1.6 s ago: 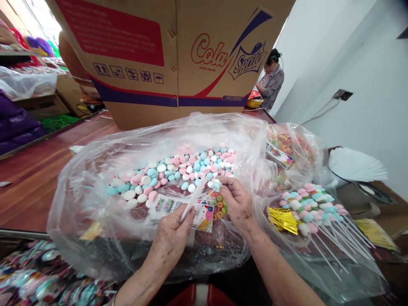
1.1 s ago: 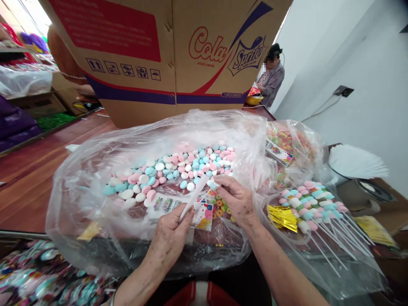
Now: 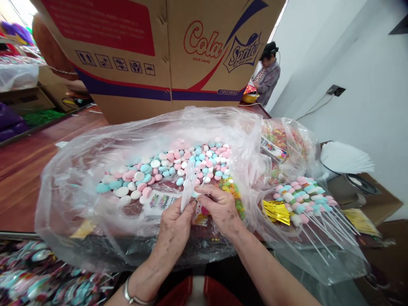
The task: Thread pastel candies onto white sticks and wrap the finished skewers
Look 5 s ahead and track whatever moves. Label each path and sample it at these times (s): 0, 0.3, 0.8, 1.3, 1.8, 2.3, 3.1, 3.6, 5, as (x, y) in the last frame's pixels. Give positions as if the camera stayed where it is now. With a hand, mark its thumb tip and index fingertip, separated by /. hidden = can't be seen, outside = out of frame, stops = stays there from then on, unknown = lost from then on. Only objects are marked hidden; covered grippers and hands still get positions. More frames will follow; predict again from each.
bundle of white sticks: (188, 187) (179, 185) (199, 192) (200, 196) (199, 192) (196, 194) (197, 193) (195, 194) (181, 190)
white skewer stick: (194, 196) (192, 189) (206, 196) (207, 196) (206, 197) (207, 196) (210, 196) (208, 196) (194, 195)
blue and white marshmallow: (196, 195) (191, 191) (204, 200) (204, 200) (204, 200) (204, 200) (208, 199) (206, 199) (191, 200)
green candy ring: hidden hidden (223, 179) (217, 181) (216, 183) (220, 182) (218, 180) (217, 182) (195, 191)
left hand: (196, 202)/(192, 214) (189, 199)/(186, 211) (197, 208)/(197, 219) (198, 207)/(203, 210) (198, 207)/(198, 219) (198, 209)/(193, 223) (203, 209)/(201, 224) (202, 207)/(199, 220) (187, 206)/(186, 217)
right hand: (199, 198)/(194, 190) (227, 179)/(219, 177) (225, 179)/(219, 179) (222, 184)/(216, 180) (220, 186)/(218, 182) (222, 183)/(222, 182) (219, 182)/(221, 181) (222, 180)/(219, 178) (220, 179)/(214, 173)

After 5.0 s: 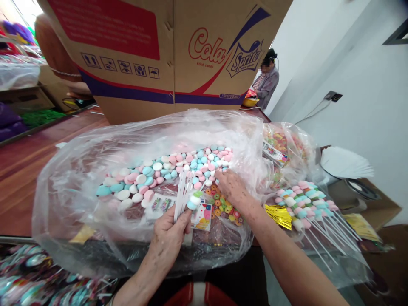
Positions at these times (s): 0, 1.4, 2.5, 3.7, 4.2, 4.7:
bundle of white sticks: (182, 194) (194, 194) (177, 191) (193, 198) (192, 197) (182, 193)
pastel marshmallow: hidden (208, 181) (194, 186) (206, 193) (204, 194) (197, 189)
orange candy ring: hidden hidden hidden (214, 182) (207, 189) (200, 183)
left hand: (189, 210)/(188, 221) (195, 209)/(195, 219) (184, 207)/(182, 218) (195, 210)/(197, 218) (194, 211)/(196, 220) (187, 208)/(186, 221)
right hand: (221, 182)/(215, 176) (213, 185)/(205, 176) (216, 188)/(212, 190) (214, 185)/(217, 183) (212, 192)/(204, 190) (214, 174)/(206, 169)

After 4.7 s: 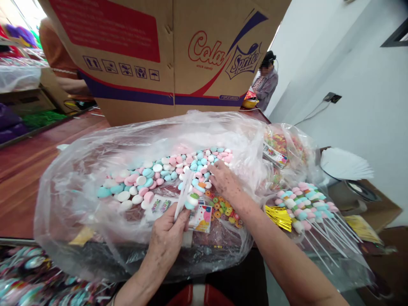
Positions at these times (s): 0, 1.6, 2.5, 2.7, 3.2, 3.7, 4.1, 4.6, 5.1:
bundle of white sticks: (184, 194) (182, 192) (192, 196) (191, 197) (189, 195) (189, 193) (192, 191) (192, 190) (190, 185)
white skewer stick: (195, 195) (193, 196) (197, 198) (198, 198) (199, 198) (202, 197) (203, 193) (213, 185) (297, 186)
blue and white marshmallow: (191, 202) (190, 203) (194, 204) (194, 204) (195, 204) (197, 204) (200, 199) (208, 194) hidden
green candy ring: (194, 196) (193, 197) (197, 198) (198, 198) (199, 198) (201, 198) (202, 193) (211, 187) hidden
pastel marshmallow: (198, 190) (197, 190) (201, 192) (201, 193) (203, 193) (204, 192) (205, 189) (215, 181) hidden
orange candy ring: (201, 184) (201, 185) (206, 187) (206, 188) (207, 189) (206, 188) (207, 185) (217, 177) hidden
pink and white marshmallow: hidden (209, 187) (211, 179) (211, 182) (212, 183) (210, 184) (209, 180) (220, 172) hidden
left hand: (188, 209)/(187, 222) (188, 209)/(188, 212) (191, 210)/(193, 216) (191, 210)/(192, 219) (192, 210)/(193, 218) (195, 211)/(194, 224) (199, 205)/(194, 217) (208, 202)/(202, 221) (209, 200)/(201, 207)
right hand: (215, 175)/(207, 170) (209, 186)/(207, 188) (209, 182)/(209, 175) (216, 181)/(210, 177) (215, 184)/(212, 179) (214, 186)/(209, 180) (212, 186)/(208, 177) (214, 185)/(216, 171) (309, 184)/(301, 172)

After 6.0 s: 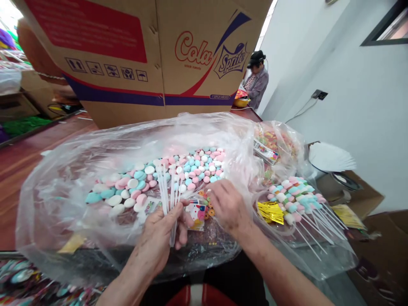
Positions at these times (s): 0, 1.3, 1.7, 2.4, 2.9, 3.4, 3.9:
bundle of white sticks: (168, 194) (173, 201) (185, 195) (189, 200) (188, 200) (188, 202) (188, 197)
blue and white marshmallow: hidden (213, 180) (206, 179) (206, 182) (205, 183) (207, 184) (203, 186)
left hand: (188, 202)/(189, 204) (187, 211)/(184, 223) (186, 211)/(181, 231) (189, 211)/(185, 228) (189, 211)/(188, 224) (189, 214)/(189, 223) (190, 210)/(188, 222)
right hand: (210, 193)/(205, 196) (217, 180)/(212, 181) (205, 182)/(205, 176) (205, 184)/(207, 181) (203, 188)/(207, 184) (210, 185)/(207, 182) (206, 190)/(202, 182)

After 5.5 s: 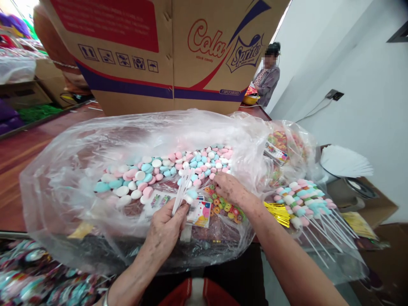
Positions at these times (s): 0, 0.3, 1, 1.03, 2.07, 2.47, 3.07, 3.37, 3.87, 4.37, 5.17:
bundle of white sticks: (182, 191) (179, 190) (192, 192) (192, 192) (187, 198) (180, 190) stops
white skewer stick: (194, 191) (192, 192) (200, 192) (200, 192) (197, 202) (195, 193) stops
blue and white marshmallow: (191, 196) (189, 196) (196, 198) (197, 199) (194, 205) (190, 198) stops
green candy ring: hidden hidden (213, 176) (213, 176) (200, 198) (196, 191) stops
right hand: (219, 187)/(213, 188) (216, 186)/(210, 188) (214, 179)/(212, 175) (214, 179)/(213, 175) (205, 196)/(201, 188) unknown

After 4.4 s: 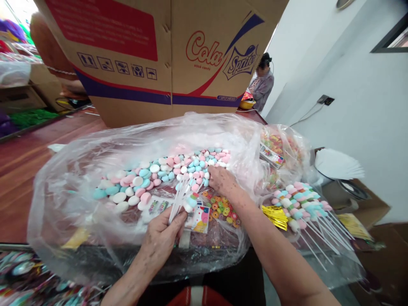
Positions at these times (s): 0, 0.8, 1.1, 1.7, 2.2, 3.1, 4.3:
bundle of white sticks: (179, 199) (180, 197) (185, 199) (189, 198) (190, 197) (190, 199) (181, 198)
pink and white marshmallow: hidden hidden (214, 175) (210, 179) (211, 179) (207, 184) (197, 190)
left hand: (187, 212)/(186, 218) (187, 211)/(186, 221) (187, 212)/(187, 220) (189, 211)/(189, 222) (188, 211)/(192, 211) (192, 212)/(194, 218) (188, 210)/(185, 222)
right hand: (213, 178)/(208, 174) (213, 183)/(208, 185) (211, 179)/(210, 176) (209, 182)/(205, 175) (210, 182)/(205, 176) (208, 186)/(200, 176) (219, 184)/(215, 184)

